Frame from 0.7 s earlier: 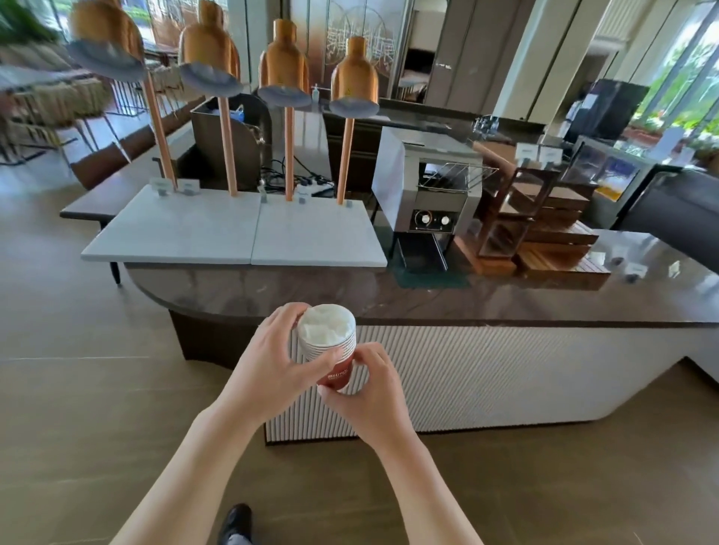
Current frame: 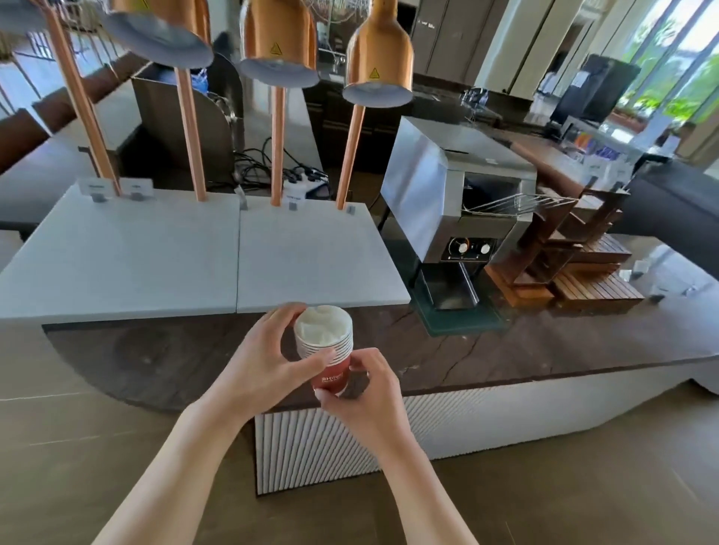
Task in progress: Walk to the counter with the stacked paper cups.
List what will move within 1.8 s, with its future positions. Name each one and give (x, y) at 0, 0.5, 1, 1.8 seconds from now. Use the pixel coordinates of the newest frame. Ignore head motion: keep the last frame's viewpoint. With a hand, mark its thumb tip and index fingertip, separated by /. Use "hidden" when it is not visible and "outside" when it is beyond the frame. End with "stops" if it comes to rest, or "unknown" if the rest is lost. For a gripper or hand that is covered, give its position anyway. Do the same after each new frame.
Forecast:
stack of red paper cups: (326, 348) (295, 304) (294, 289) (300, 303)
left hand: (333, 353)/(318, 307) (299, 313)/(290, 278) (300, 294)/(287, 267) (300, 308)/(291, 280)
right hand: (317, 389)/(338, 357) (288, 339)/(304, 315) (291, 318)/(299, 300) (296, 326)/(300, 310)

